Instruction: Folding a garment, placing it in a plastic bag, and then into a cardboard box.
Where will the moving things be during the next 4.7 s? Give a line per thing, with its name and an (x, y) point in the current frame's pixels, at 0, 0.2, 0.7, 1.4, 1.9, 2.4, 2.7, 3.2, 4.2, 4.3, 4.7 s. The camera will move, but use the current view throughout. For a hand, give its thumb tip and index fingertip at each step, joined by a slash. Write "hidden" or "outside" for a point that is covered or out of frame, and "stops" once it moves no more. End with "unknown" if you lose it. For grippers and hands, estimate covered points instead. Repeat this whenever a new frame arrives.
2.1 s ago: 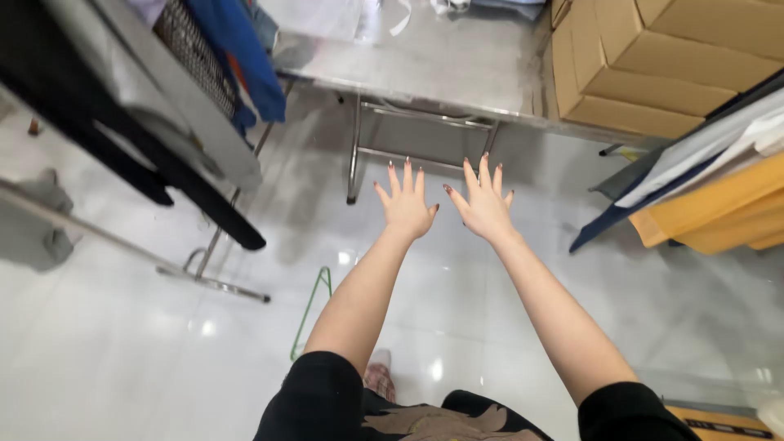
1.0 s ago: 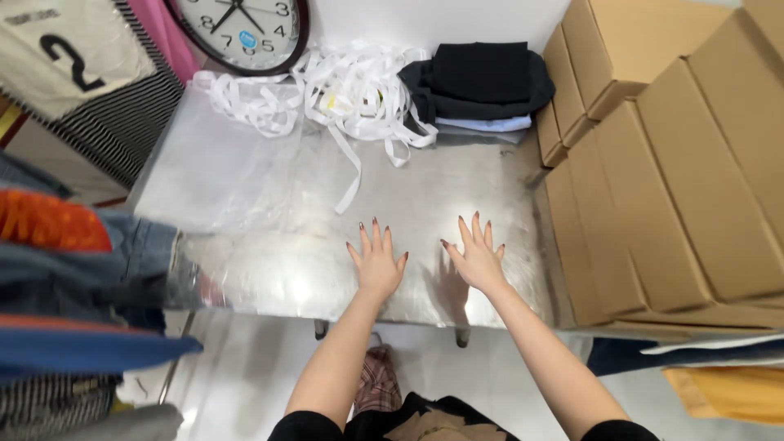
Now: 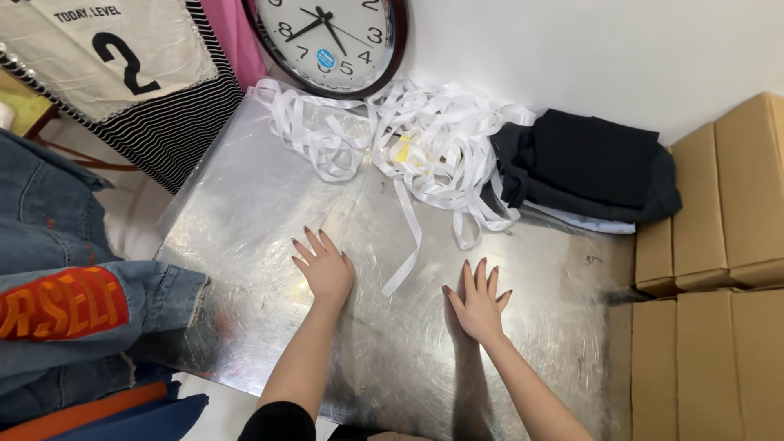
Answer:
clear plastic bag: (263, 196) (263, 196) (264, 188) (303, 209) (376, 135) (350, 208) (339, 212) (311, 226) (316, 228) (314, 224) (316, 218)
left hand: (341, 258)/(319, 233) (325, 251)/(315, 230) (316, 242)/(307, 236) (366, 260)/(366, 253) (371, 182)/(372, 165) (279, 271)/(297, 255) (264, 264)/(274, 253) (355, 317)/(353, 300) (368, 312)/(364, 308) (368, 308)/(364, 306) (378, 298)/(371, 298)
right hand: (447, 287)/(466, 263) (446, 285)/(465, 262) (445, 285)/(464, 260) (390, 199)/(402, 208) (450, 82)/(446, 81) (446, 273)/(441, 265) (445, 271)/(438, 272) (371, 321)/(370, 323) (354, 340)/(352, 346) (355, 338)/(353, 345) (461, 266)/(454, 264)

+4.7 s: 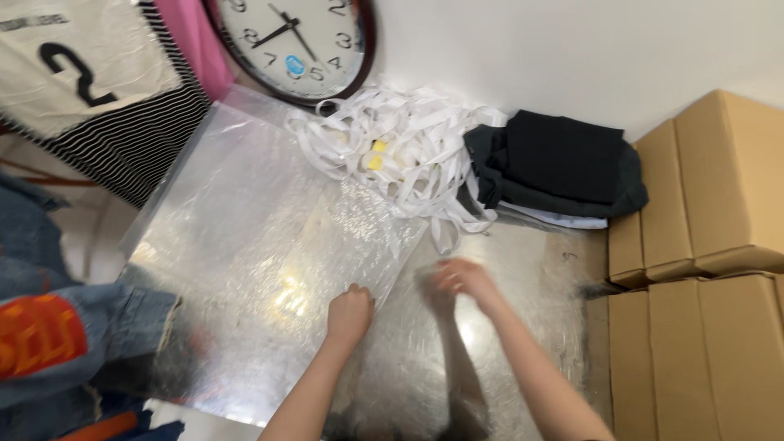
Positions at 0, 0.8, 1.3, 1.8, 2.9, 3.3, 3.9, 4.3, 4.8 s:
clear plastic bag: (300, 227) (302, 218) (311, 209) (307, 211) (296, 219) (303, 216) (306, 217) (305, 217) (304, 229)
folded black garment: (564, 156) (564, 156) (566, 149) (567, 152) (494, 351) (467, 350) (439, 310) (424, 308) (378, 260)
left hand: (368, 304)/(361, 305) (376, 271)/(374, 284) (375, 265)/(372, 279) (370, 263)/(367, 279) (375, 281)/(370, 287) (375, 282)/(371, 287) (377, 278)/(373, 287) (384, 279)/(381, 288) (387, 301)/(385, 303)
right hand: (449, 267)/(442, 265) (551, 163)/(548, 164) (550, 141)/(549, 151) (550, 159)/(555, 153) (485, 304)/(501, 300) (454, 304)/(453, 300) (417, 270)/(417, 265) (392, 262)/(382, 242) (397, 215)/(402, 210)

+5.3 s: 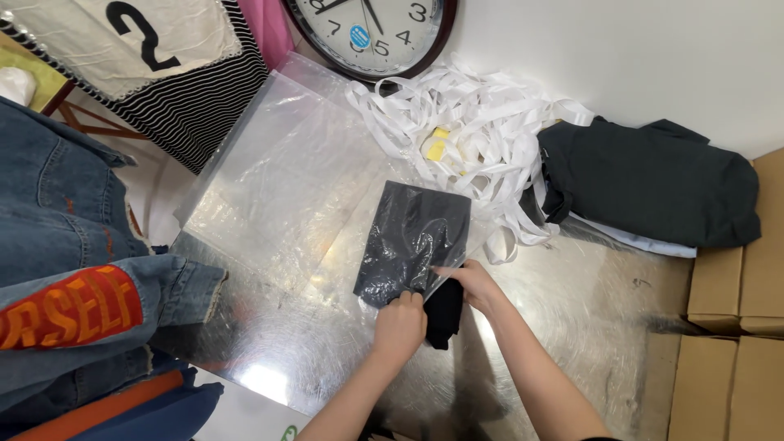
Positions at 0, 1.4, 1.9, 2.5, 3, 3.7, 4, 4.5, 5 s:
clear plastic bag: (349, 220) (320, 206) (352, 205) (358, 206) (346, 227) (467, 347) (415, 313) (416, 281) (417, 276)
folded black garment: (414, 255) (289, 171) (301, 170) (311, 168) (308, 182) (423, 303) (410, 313) (420, 278) (423, 273)
left hand: (419, 310)/(415, 311) (411, 314)/(409, 310) (429, 305)/(420, 311) (400, 257)/(395, 258) (334, 335)/(341, 294) (438, 404)/(452, 393) (380, 345)/(394, 350) (375, 318)/(378, 336) (431, 346)/(406, 312)
right hand: (428, 268)/(436, 264) (412, 236)/(409, 234) (486, 213)/(481, 221) (486, 212)/(484, 218) (465, 244)/(468, 254) (615, 300)/(604, 300) (463, 266)/(456, 245) (453, 261)/(468, 233) (485, 263)/(477, 234)

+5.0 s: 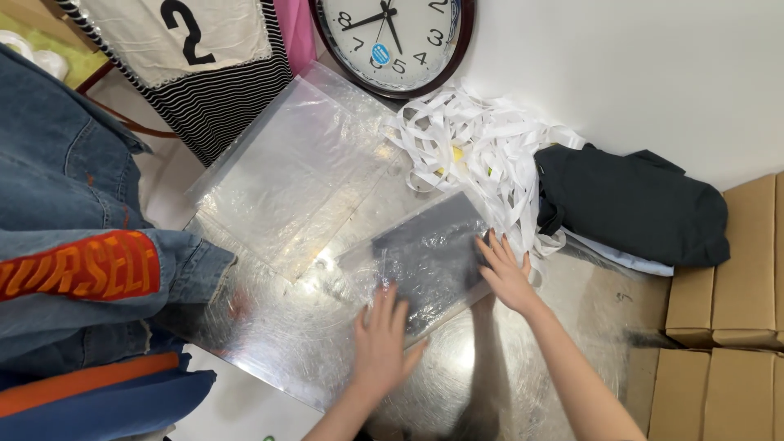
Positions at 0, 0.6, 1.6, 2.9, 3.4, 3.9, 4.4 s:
clear plastic bag: (423, 263) (419, 261) (436, 316) (323, 216) (302, 199) stops
folded black garment: (429, 261) (430, 257) (440, 318) (322, 216) (302, 198) stops
left hand: (428, 336)/(406, 303) (379, 333)/(400, 306) (375, 285)/(364, 289) (244, 154)/(250, 157) (303, 201)/(284, 179) (509, 200)/(517, 188) outside/(771, 283)
right hand: (482, 264)/(475, 238) (501, 269)/(498, 258) (505, 292)/(512, 285) (396, 230)/(396, 235) (371, 233)/(375, 225) (624, 329)/(631, 313) outside

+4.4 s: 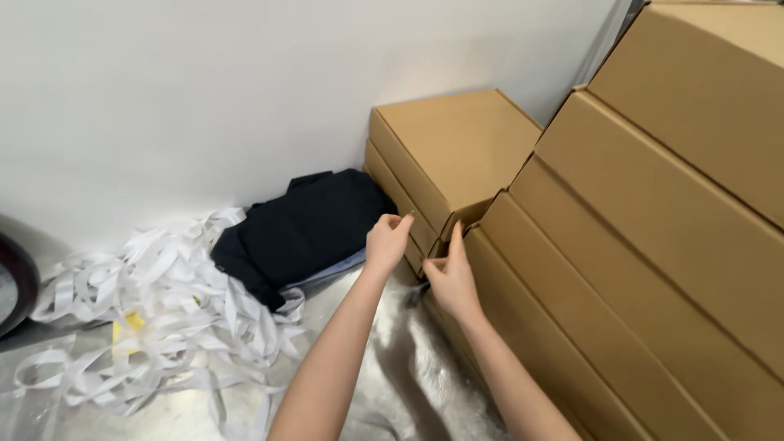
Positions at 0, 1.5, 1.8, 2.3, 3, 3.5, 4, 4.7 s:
brown cardboard box: (459, 149) (467, 140) (470, 139) (430, 149) (274, 278) (275, 360) outside (294, 418)
left hand: (413, 214)/(401, 220) (467, 159)/(428, 182) (466, 153)/(439, 173) (392, 181)/(386, 178) (179, 386)/(162, 375) outside outside outside
right hand: (428, 263)/(457, 224) (434, 237)/(478, 195) (437, 234)/(479, 188) (462, 242)/(477, 205) (384, 249)/(390, 243) (382, 366)/(396, 336) outside (403, 434)/(420, 396)

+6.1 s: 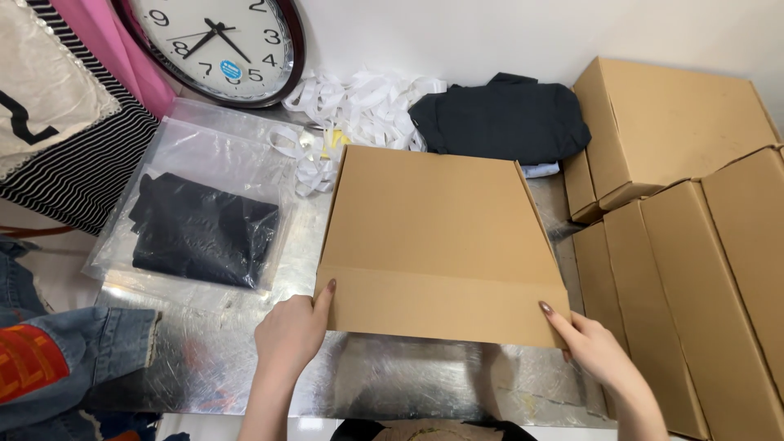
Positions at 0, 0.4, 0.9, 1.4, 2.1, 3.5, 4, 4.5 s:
brown cardboard box: (439, 245) (440, 240) (443, 239) (440, 237) (440, 208) (453, 153) stops
left hand: (329, 283)/(316, 327) (351, 261)/(309, 303) (307, 279)/(299, 283) (287, 277)/(295, 276) (327, 68)/(301, 35) (223, 255)/(214, 249) (206, 273)/(191, 288) (193, 265)/(195, 281)
right hand: (546, 305)/(549, 343) (556, 287)/(564, 324) (560, 313)/(568, 296) (599, 291)/(591, 293) (625, 96)/(663, 70) (388, 162)/(383, 130) (241, 193)/(248, 172) (236, 200)/(249, 192)

